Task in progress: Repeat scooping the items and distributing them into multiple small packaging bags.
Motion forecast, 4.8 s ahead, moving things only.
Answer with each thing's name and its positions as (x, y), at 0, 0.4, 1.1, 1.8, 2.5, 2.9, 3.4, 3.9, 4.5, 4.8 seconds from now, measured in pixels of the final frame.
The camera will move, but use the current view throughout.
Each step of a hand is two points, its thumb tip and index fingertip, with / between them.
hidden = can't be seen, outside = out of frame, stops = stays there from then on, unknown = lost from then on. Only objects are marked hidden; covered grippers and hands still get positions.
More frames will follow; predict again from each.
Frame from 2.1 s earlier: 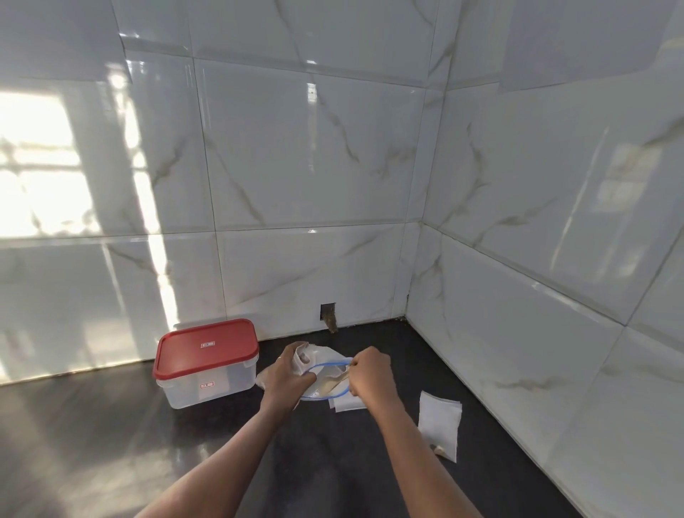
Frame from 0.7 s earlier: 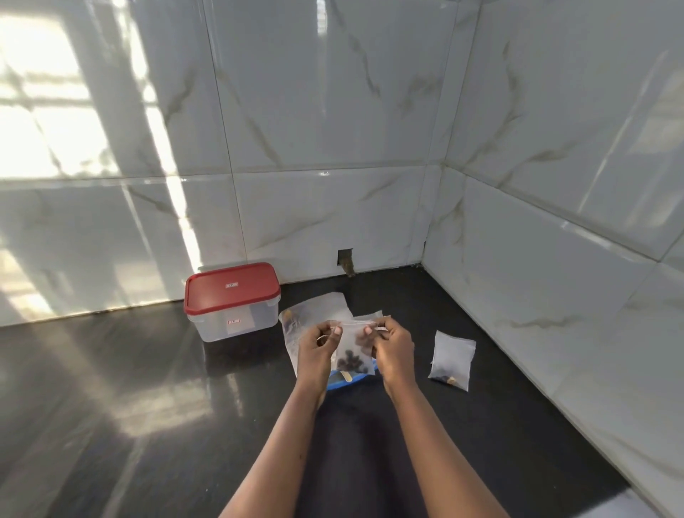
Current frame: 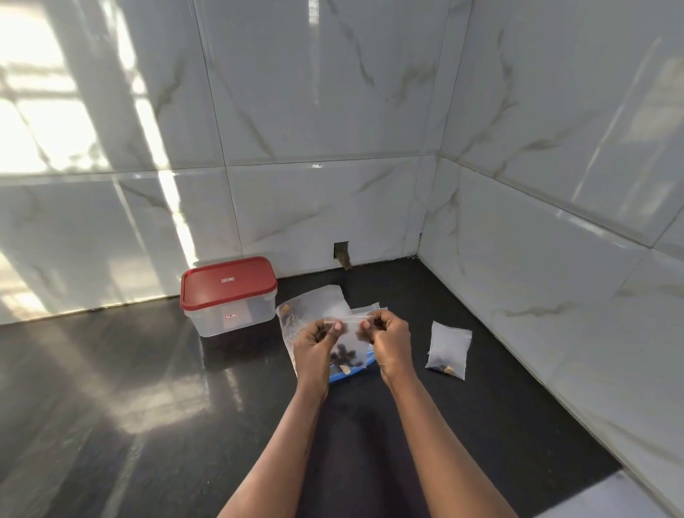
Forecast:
small clear zip pouch: (349, 344) (357, 347) (366, 354) (372, 347) (441, 353) (446, 356) (451, 352) stops
small clear zip pouch: (366, 310) (366, 310) (366, 310) (366, 310) (366, 310) (366, 310) (366, 310) (366, 310) (377, 287) (365, 289)
left hand: (339, 325)/(341, 323) (345, 328)/(348, 328) (360, 329)/(361, 332) (353, 326)/(356, 324) (428, 338)/(424, 333) (429, 347)/(423, 332) (387, 331)/(382, 306) (351, 347)/(346, 304) (359, 326)/(353, 295) (363, 276)/(365, 284)
right hand: (364, 325)/(360, 322) (358, 328)/(357, 324) (364, 333)/(366, 331) (385, 331)/(385, 331) (455, 335)/(453, 342) (463, 340)/(461, 349) (398, 322)/(395, 322) (393, 323)/(394, 319) (386, 294)/(388, 297) (369, 294)/(371, 295)

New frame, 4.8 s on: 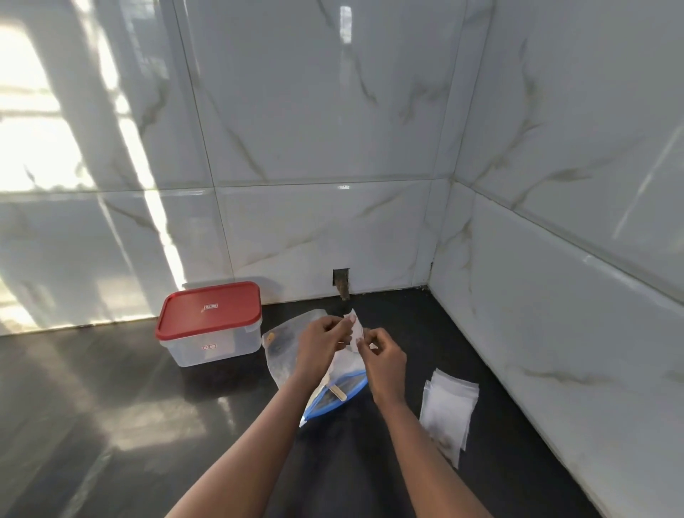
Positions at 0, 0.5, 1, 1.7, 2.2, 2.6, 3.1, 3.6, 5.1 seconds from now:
large clear bag with blue zipper: (294, 358) (294, 358) (294, 358) (294, 358) (294, 358) (294, 358) (294, 358) (300, 349) (322, 325)
small wooden spoon: (337, 392) (337, 392) (337, 392) (337, 392) (337, 392) (337, 392) (337, 392) (337, 392) (312, 317)
small clear zip pouch: (354, 330) (344, 326) (347, 328) (352, 334) (360, 335) (355, 344) (350, 345) (340, 368) (293, 305)
left hand: (351, 316)/(354, 325) (350, 328)/(352, 334) (346, 328)/(354, 334) (351, 325)/(348, 339) (373, 348)/(368, 329) (369, 359)/(362, 324) (360, 364)/(349, 326) (344, 395)/(336, 346) (293, 321)/(291, 289)
right hand: (358, 337)/(359, 338) (348, 343)/(347, 339) (352, 336)/(358, 330) (360, 331)/(352, 323) (368, 339)/(363, 327) (350, 341)/(355, 328) (350, 326)/(351, 319) (369, 377)/(374, 368) (327, 322)/(322, 323)

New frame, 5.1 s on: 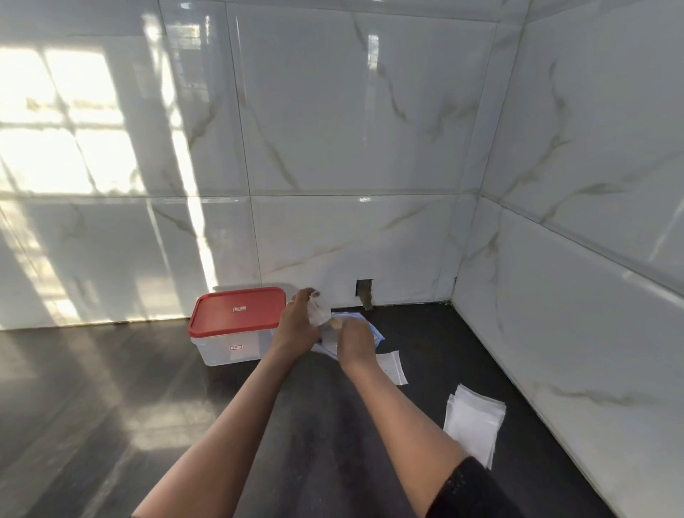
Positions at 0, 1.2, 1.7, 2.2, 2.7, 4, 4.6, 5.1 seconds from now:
large clear bag with blue zipper: (344, 331) (338, 346) (334, 349) (329, 353) (326, 358) (323, 353) (341, 342) (338, 338)
small wooden spoon: (335, 324) (313, 356) (310, 357) (300, 363) (297, 366) (296, 364) (320, 358) (344, 348)
small clear zip pouch: (317, 310) (304, 324) (302, 326) (297, 330) (292, 337) (287, 333) (308, 325) (304, 318)
left hand: (317, 325)/(316, 293) (305, 344)/(304, 311) (305, 346)/(301, 312) (296, 349)/(298, 316) (289, 355)/(294, 324) (284, 353)/(287, 320) (309, 347)/(306, 314) (314, 341)/(301, 311)
right hand: (349, 329)/(345, 330) (319, 356)/(322, 358) (316, 352)/(317, 354) (313, 357)/(314, 359) (302, 360)/(298, 364) (304, 357)/(298, 358) (332, 350)/(323, 340) (378, 350)/(361, 340)

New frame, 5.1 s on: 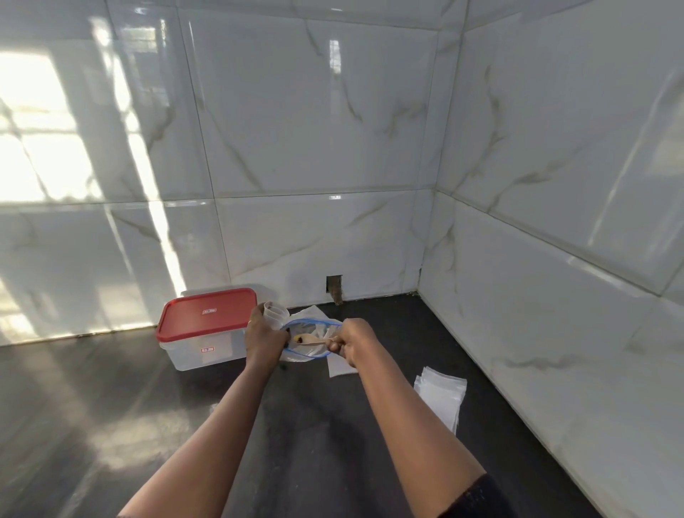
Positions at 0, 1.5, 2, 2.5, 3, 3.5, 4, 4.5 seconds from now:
large clear bag with blue zipper: (309, 331) (301, 339) (288, 341) (298, 326) (301, 328) (299, 330) (299, 337) (295, 341)
small wooden spoon: (314, 340) (320, 345) (305, 344) (292, 343) (281, 343) (282, 347) (282, 352) (276, 363)
small clear zip pouch: (275, 315) (268, 329) (265, 338) (259, 325) (261, 324) (258, 330) (260, 333) (261, 338)
left hand: (285, 336)/(272, 309) (278, 353)/(267, 324) (266, 364)/(261, 328) (263, 342)/(258, 318) (263, 343)/(257, 319) (267, 350)/(253, 324) stops
right hand: (348, 340)/(332, 332) (342, 325)/(337, 331) (306, 339)/(298, 337) (292, 339)/(289, 341) (286, 343)/(289, 345) (281, 347)/(287, 347) (293, 347)/(298, 343) (286, 367)/(280, 360)

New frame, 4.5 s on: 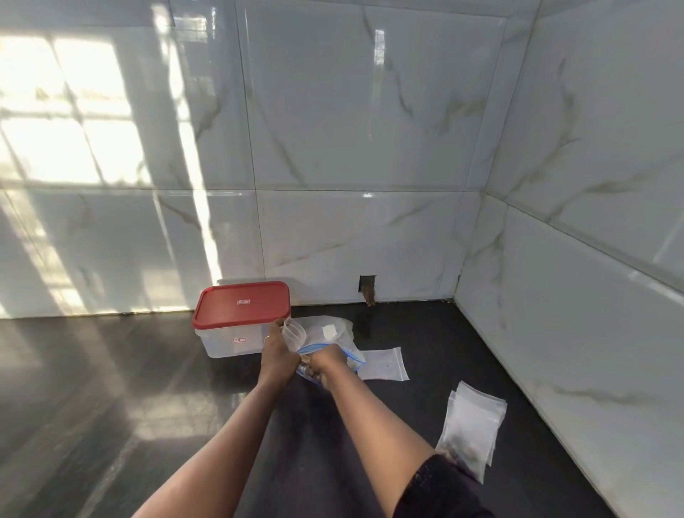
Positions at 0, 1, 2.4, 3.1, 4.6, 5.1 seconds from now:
large clear bag with blue zipper: (326, 341) (337, 330) (327, 329) (323, 314) (328, 329) (331, 328)
small wooden spoon: (306, 360) (342, 339) (338, 332) hidden (308, 340) (309, 341)
small clear zip pouch: (293, 334) (300, 316) (290, 313) (295, 315) (296, 308) (298, 307)
left hand: (297, 350)/(289, 322) (312, 331)/(294, 303) (300, 331)/(286, 304) (295, 325)/(286, 300) (293, 318)/(290, 292) (296, 316)/(293, 294)
right hand: (315, 366)/(309, 358) (374, 346)/(361, 341) (365, 314)/(354, 311) (334, 318)/(329, 314) (324, 328)/(323, 332) (316, 333)/(312, 334)

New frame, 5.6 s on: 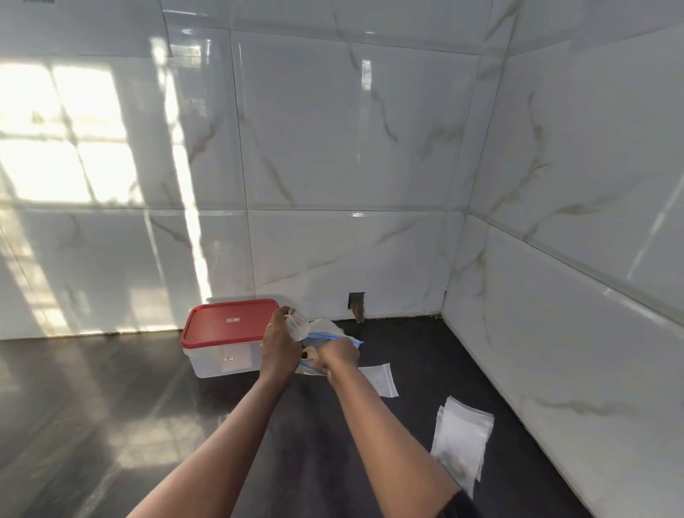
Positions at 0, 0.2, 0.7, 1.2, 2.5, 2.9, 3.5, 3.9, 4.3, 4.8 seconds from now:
small wooden spoon: (311, 354) (321, 350) (340, 319) (307, 312) hidden hidden (302, 345) (294, 351) (293, 346) (305, 350)
small clear zip pouch: (297, 325) (290, 321) (294, 326) (285, 327) (282, 327) (279, 324) (284, 319) (281, 319) (282, 321) (292, 323)
left hand: (293, 337)/(291, 314) (294, 337)/(281, 308) (301, 348)/(290, 313) (298, 348)/(284, 315) (300, 338)/(284, 320) (292, 335)/(281, 315) (291, 330)/(280, 308) (289, 330)/(278, 307) (290, 331)/(279, 310) (297, 332)/(285, 312)
right hand: (326, 347)/(329, 345) (341, 350)/(334, 347) (379, 318)/(362, 320) (333, 308)/(322, 303) (305, 350)/(302, 352) (320, 338)/(315, 338) (314, 336)/(311, 340) (303, 341)/(301, 344) (301, 346)/(294, 345) (321, 341)/(314, 340)

